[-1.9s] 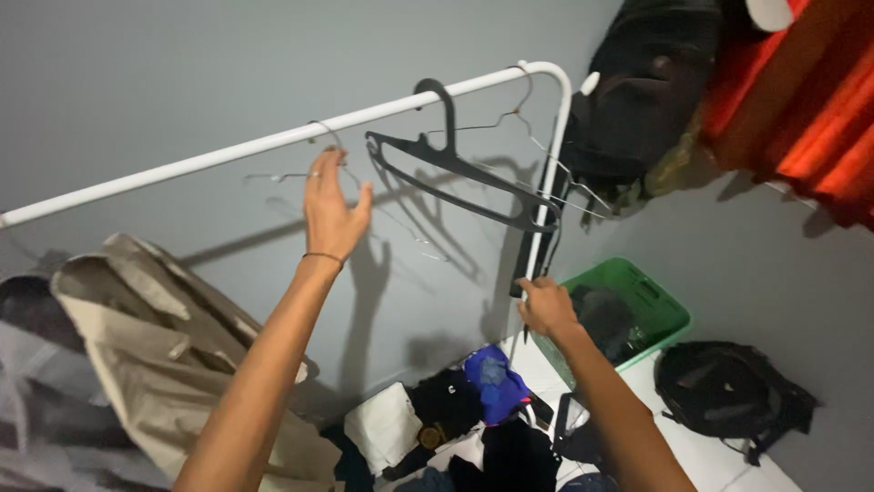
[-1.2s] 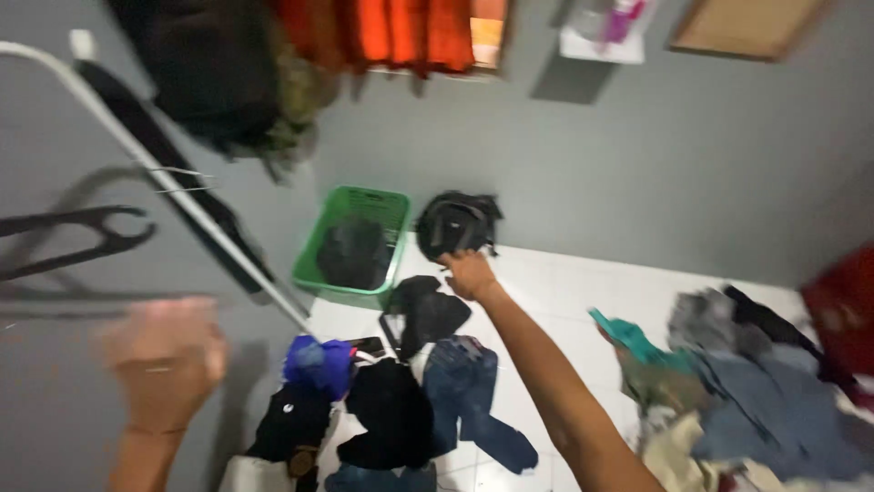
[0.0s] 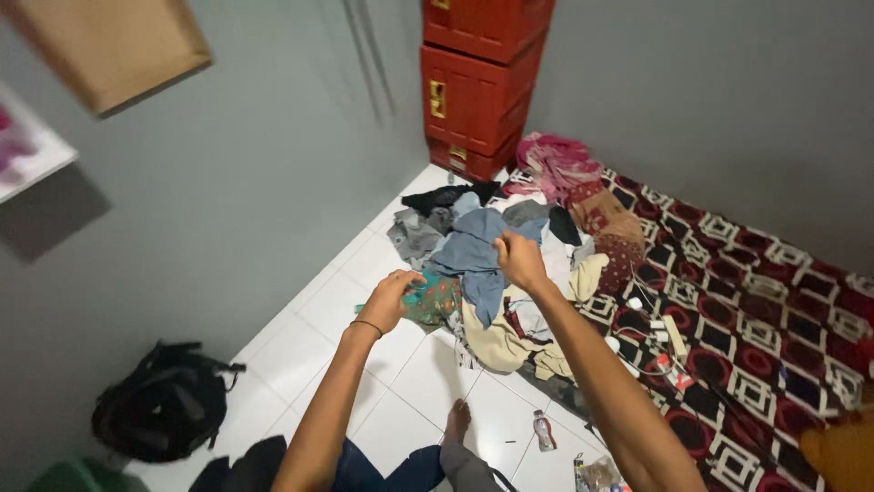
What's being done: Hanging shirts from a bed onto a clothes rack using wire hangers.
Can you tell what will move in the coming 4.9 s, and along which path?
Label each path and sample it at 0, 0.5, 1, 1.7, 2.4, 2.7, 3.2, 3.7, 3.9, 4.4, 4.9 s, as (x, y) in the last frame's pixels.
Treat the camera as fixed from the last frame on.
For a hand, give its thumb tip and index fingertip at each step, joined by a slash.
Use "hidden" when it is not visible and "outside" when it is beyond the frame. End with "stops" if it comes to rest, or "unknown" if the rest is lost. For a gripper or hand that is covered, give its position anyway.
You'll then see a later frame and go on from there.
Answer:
blue denim button-up shirt: (475, 253) (475, 253) (475, 253) (475, 253) (475, 253) (475, 253) (503, 285) (500, 279) (499, 278) (512, 241) (530, 202)
left hand: (401, 306)/(415, 285) (413, 282)/(423, 277) (445, 272)/(450, 275) (476, 258)/(483, 257) (472, 298)/(475, 301) (475, 299)/(476, 307) (467, 314)/(469, 318) (469, 323)/(474, 324) (473, 326)/(473, 328) (502, 305)/(502, 289) (526, 260)/(525, 228)
right hand: (498, 244)/(502, 253) (551, 284)/(552, 279) (542, 308)/(544, 305) (552, 320)/(562, 311) (547, 304)/(562, 290) (531, 304)/(536, 299) (528, 321)/(541, 328) (511, 327)/(535, 314) (513, 323)/(532, 311) (502, 283)/(528, 268) (533, 224)/(567, 210)

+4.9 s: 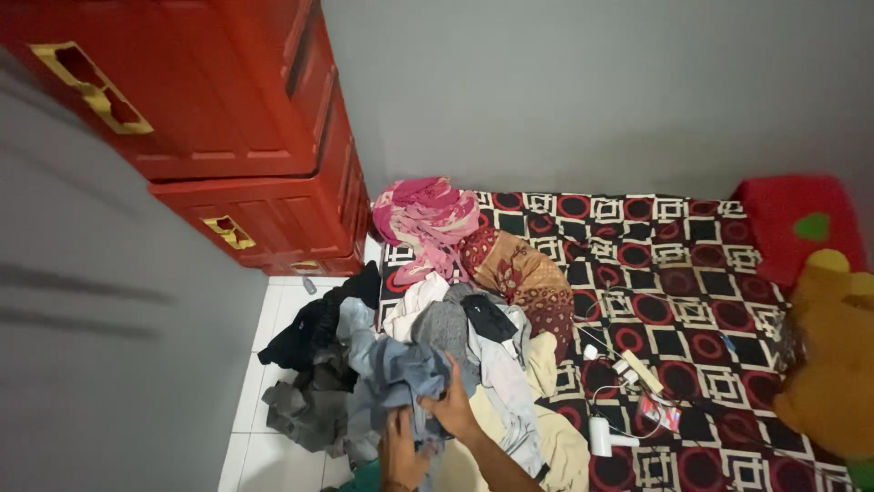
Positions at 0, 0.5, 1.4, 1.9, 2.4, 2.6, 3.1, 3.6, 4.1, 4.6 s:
blue denim button-up shirt: (403, 392) (406, 421) (441, 422) (443, 418) (456, 451) (454, 445) (455, 427) (449, 436) (446, 449) (440, 450)
left hand: (434, 448)/(409, 404) (425, 425)/(415, 399) (424, 368)/(411, 354) (426, 371)/(418, 357) (452, 420)/(446, 395) (457, 443)/(443, 415) (461, 457)/(440, 425) (411, 429)/(411, 425) (399, 421)/(397, 412) (444, 432)/(426, 402)
right hand: (419, 403)/(444, 356) (429, 391)/(452, 347) (478, 444)/(476, 423) (464, 437)/(468, 432) (477, 404)/(480, 403) (482, 398)/(490, 392) (490, 391)/(491, 371) (499, 395)/(493, 367) (491, 407)/(490, 378) (487, 400)/(499, 397)

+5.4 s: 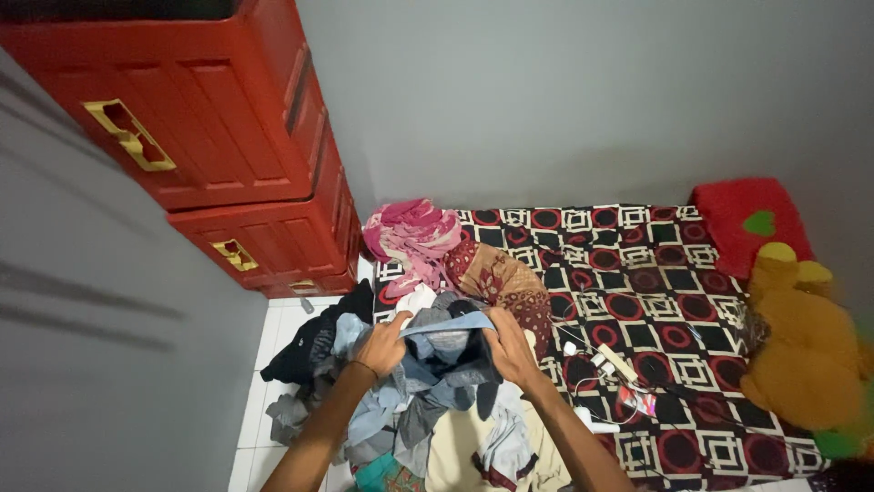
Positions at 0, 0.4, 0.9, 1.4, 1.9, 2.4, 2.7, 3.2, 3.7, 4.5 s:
blue denim button-up shirt: (437, 369) (437, 364) (436, 361) (438, 362) (439, 367) (439, 364) (433, 373) (417, 365) (432, 378) (440, 375)
left hand: (398, 338)/(410, 313) (393, 325)/(401, 309) (396, 329)/(397, 324) (402, 328)/(406, 319) (396, 352)/(415, 324) (415, 337)/(411, 329) (439, 332)/(438, 318) (406, 315)/(404, 293) (388, 339)/(382, 333) (423, 348)/(426, 328)
right hand: (487, 327)/(485, 314) (484, 330)/(488, 323) (484, 325)/(489, 323) (486, 325)/(495, 323) (491, 322)/(500, 323) (498, 342)/(505, 335) (479, 369)/(479, 325) (488, 339)/(484, 329) (485, 344)/(490, 318) (477, 350)/(479, 316)

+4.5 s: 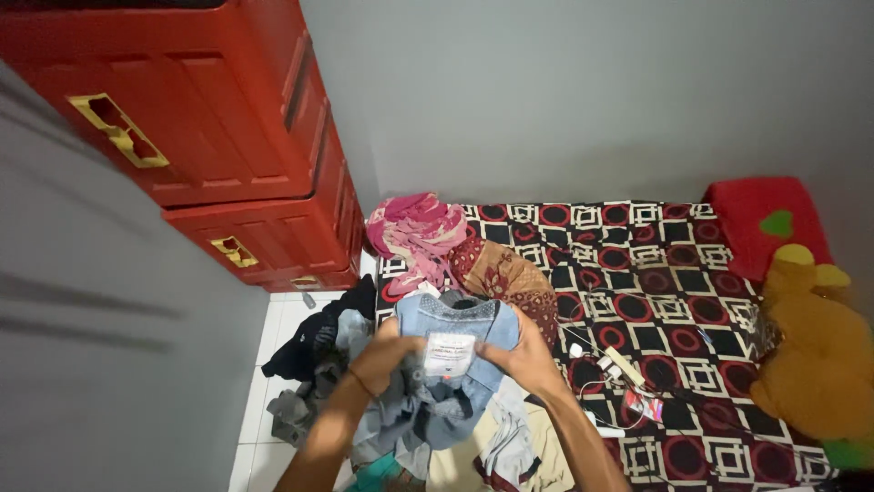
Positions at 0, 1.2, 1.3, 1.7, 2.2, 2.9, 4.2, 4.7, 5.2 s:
left hand: (423, 344)/(425, 325) (397, 368)/(410, 328) (383, 355)/(399, 322) (363, 319)/(373, 314) (385, 342)/(392, 324) (389, 320)/(396, 312) (363, 298)/(365, 295) (345, 300)/(355, 290) (349, 306)/(355, 283)
right hand: (477, 346)/(479, 313) (495, 347)/(505, 330) (493, 349)/(512, 334) (487, 362)/(505, 334) (494, 357)/(494, 332) (494, 358)/(490, 334) (492, 318)/(494, 310) (512, 322)/(514, 314) (528, 321)/(516, 305)

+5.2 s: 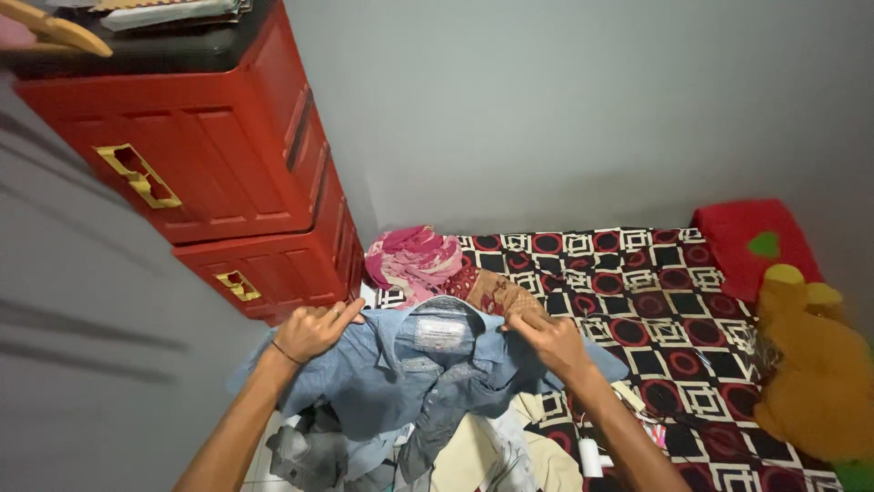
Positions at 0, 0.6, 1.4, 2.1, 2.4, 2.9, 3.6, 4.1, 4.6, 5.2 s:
blue denim button-up shirt: (430, 376) (437, 368) (472, 387) (412, 414) (422, 407) (437, 398) (438, 417) (476, 393) (540, 424) (519, 439)
left hand: (352, 319)/(357, 297) (363, 306)/(355, 294) (454, 346)/(452, 317) (452, 354)/(453, 342) (454, 369)/(459, 355) (440, 364)/(434, 346) (468, 382)/(487, 328) (456, 351)/(471, 336) (491, 425)/(507, 377) (490, 397)/(496, 388)
right hand: (525, 331)/(513, 316) (520, 312)/(509, 300) (470, 341)/(465, 327) (453, 408)/(446, 397) (434, 442)/(424, 425) (444, 449)/(454, 433) (471, 384)/(475, 343) (511, 355)/(513, 331) (576, 367)/(568, 346) (603, 391)/(597, 365)

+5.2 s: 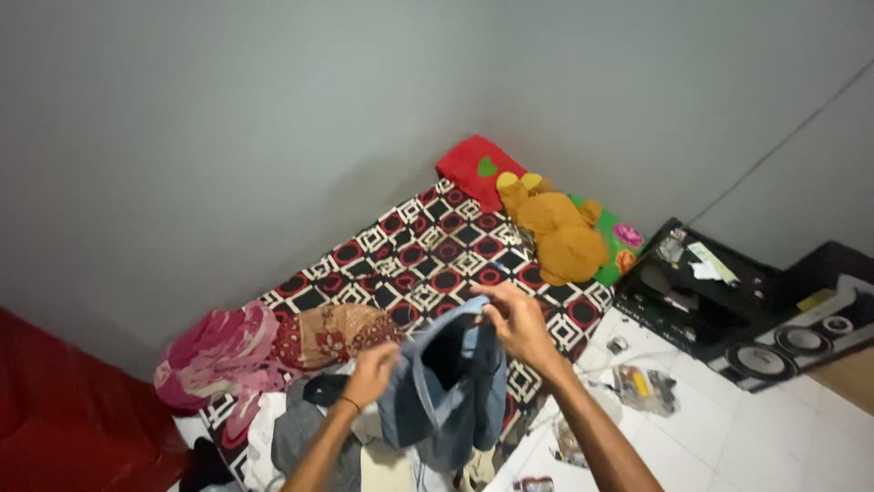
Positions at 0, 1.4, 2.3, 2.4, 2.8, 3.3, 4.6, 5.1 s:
blue denim button-up shirt: (444, 390) (381, 381) (358, 379) (362, 378) (408, 388) outside outside outside
left hand: (403, 364)/(404, 352) (314, 309)/(321, 296) (288, 327)/(287, 313) (300, 323)/(305, 312) (364, 309)/(367, 292) (574, 388)/(578, 377) outside outside
right hand: (490, 311)/(475, 292) (472, 316)/(479, 304) (413, 393)/(437, 368) (417, 407)/(442, 381) (481, 406)/(494, 400) outside outside outside

